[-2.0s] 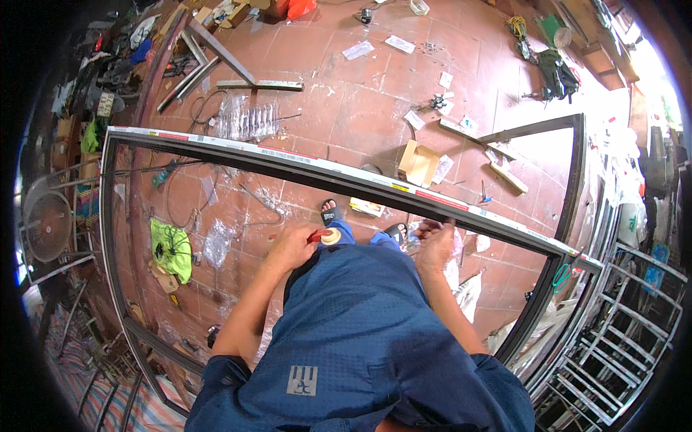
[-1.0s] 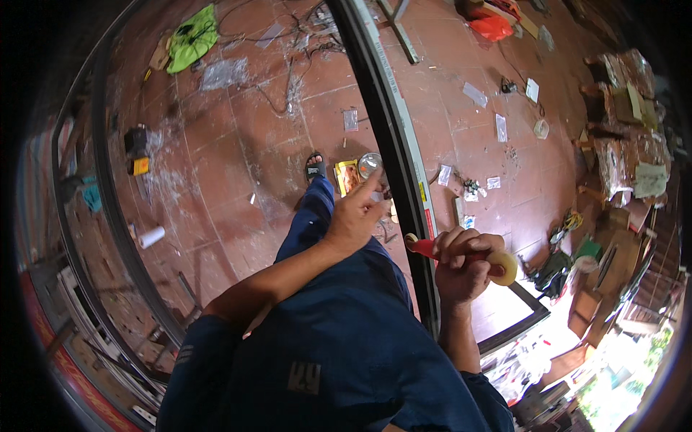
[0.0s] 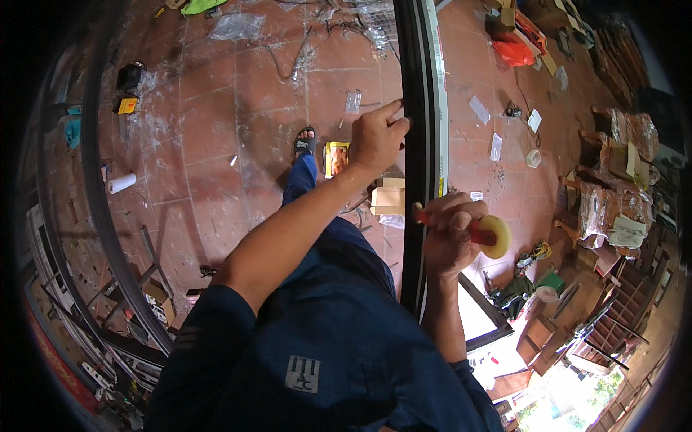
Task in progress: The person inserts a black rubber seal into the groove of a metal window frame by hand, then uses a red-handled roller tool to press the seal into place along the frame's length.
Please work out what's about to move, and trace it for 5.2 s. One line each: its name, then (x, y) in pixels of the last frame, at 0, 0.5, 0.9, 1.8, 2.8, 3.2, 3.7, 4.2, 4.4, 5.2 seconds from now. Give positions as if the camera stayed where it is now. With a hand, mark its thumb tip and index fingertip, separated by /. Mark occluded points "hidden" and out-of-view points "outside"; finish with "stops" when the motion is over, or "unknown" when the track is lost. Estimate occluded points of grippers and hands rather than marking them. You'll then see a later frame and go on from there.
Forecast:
red-handled roller tool: (461, 227) (466, 185) (462, 160) (463, 144) (466, 100) (464, 95) (465, 91) (462, 72) (459, 58) (455, 42)
black rubber seal strip: (408, 113) (417, 110) (420, 105) (432, 99) (433, 110) (431, 112) (431, 100) (425, 88) (429, 84) (427, 72)
left hand: (406, 119)/(402, 106) (413, 101)/(406, 111) (412, 95)/(407, 103) (413, 74)/(408, 81) (408, 76)/(401, 80) (408, 76)/(400, 79) (411, 63)/(403, 65) (408, 50)/(400, 57) (408, 44)/(400, 50) (407, 26)/(401, 32)
right hand: (457, 217)/(451, 214) (481, 177)/(463, 179) (467, 146)/(454, 157) (475, 127)/(455, 140) (475, 86)/(459, 101) (476, 80)/(457, 96) (470, 72)/(457, 89) (458, 51)/(452, 72) (458, 40)/(451, 64) (454, 24)/(448, 45)

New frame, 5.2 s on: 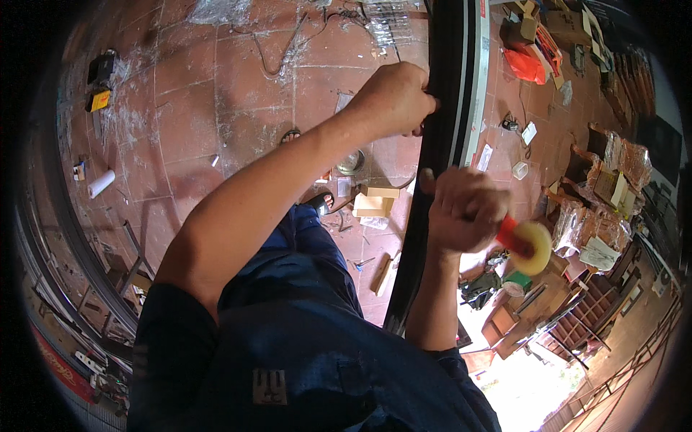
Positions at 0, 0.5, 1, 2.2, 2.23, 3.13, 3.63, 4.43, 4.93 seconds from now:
red-handled roller tool: (484, 218) (497, 174) (502, 144) (520, 154) (512, 149) (509, 117) (511, 100) (510, 49) (483, 35)
black rubber seal strip: (431, 99) (434, 94) (431, 48) (433, 40) (431, 39) (433, 34) outside outside outside
left hand: (432, 104)/(422, 107) (427, 108)/(415, 110) (427, 81)/(415, 83) (432, 84)/(416, 79) (431, 84)/(416, 78) (427, 79)/(414, 74) (434, 36)/(416, 36) (429, 43)/(413, 46) (413, 32)/(397, 39)
right hand: (495, 202)/(475, 205) (502, 152)/(485, 166) (505, 121)/(486, 135) (534, 151)/(507, 157) (530, 149)/(503, 156) (502, 106)/(485, 117) (508, 84)/(486, 95) (496, 28)/(482, 47) (461, 6)/(454, 20)

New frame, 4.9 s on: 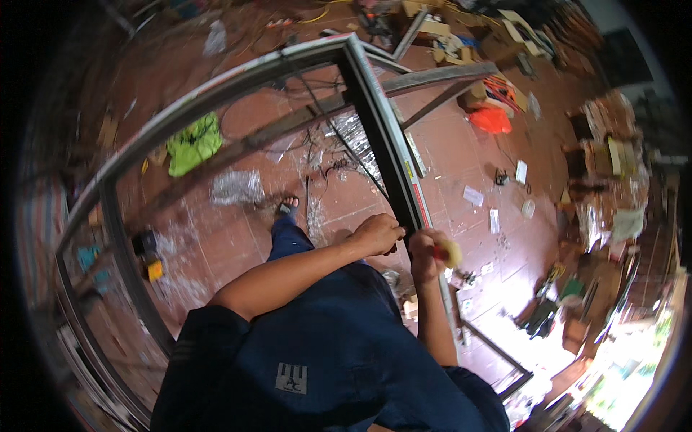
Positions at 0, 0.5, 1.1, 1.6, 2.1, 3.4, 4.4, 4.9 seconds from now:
red-handled roller tool: (435, 251) (345, 208) (397, 194) (442, 220) (460, 278) (460, 301) (459, 325) (459, 333)
black rubber seal strip: (386, 197) (395, 203) (396, 238) (406, 254) (406, 254) (410, 247) (418, 272) (422, 288)
left hand: (399, 234)/(391, 241) (324, 238)/(337, 227) (384, 224)/(393, 215) (435, 232)/(447, 231) (460, 286)/(457, 277) (467, 311)/(450, 295) (463, 336)/(449, 317) (466, 343)/(450, 326)
right hand: (418, 240)/(417, 243) (334, 208)/(359, 200) (403, 252)/(394, 247) (427, 312)/(423, 303) (416, 288)/(413, 270) (414, 258)/(405, 253) (419, 279)/(409, 278) (425, 297)/(414, 293)

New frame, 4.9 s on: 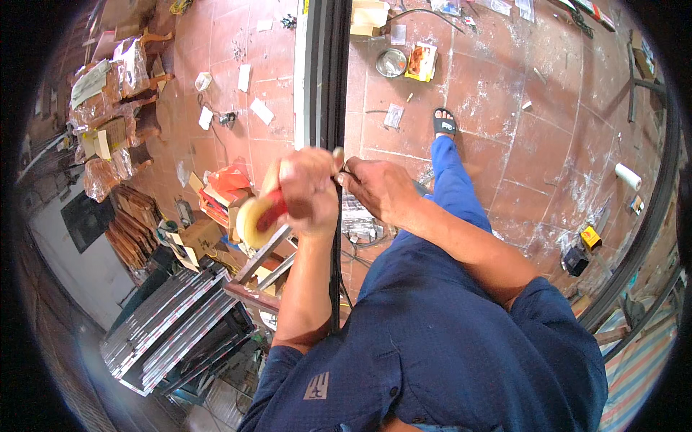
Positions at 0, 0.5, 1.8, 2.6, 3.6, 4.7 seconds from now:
red-handled roller tool: (290, 194) (284, 163) (284, 79) outside (237, 162) (379, 340)
black rubber seal strip: (342, 181) (340, 176) (342, 109) (339, 108) (349, 116) (363, 273)
left hand: (275, 183)/(306, 191) (271, 135)/(299, 154) (270, 42)/(301, 74) outside (255, 126)/(271, 143) (359, 344)/(355, 336)
right hand: (340, 181)/(354, 178) (339, 176)/(356, 177) (340, 103)/(357, 106) (336, 102)/(354, 107) (348, 102)/(359, 115) (351, 223)/(360, 227)

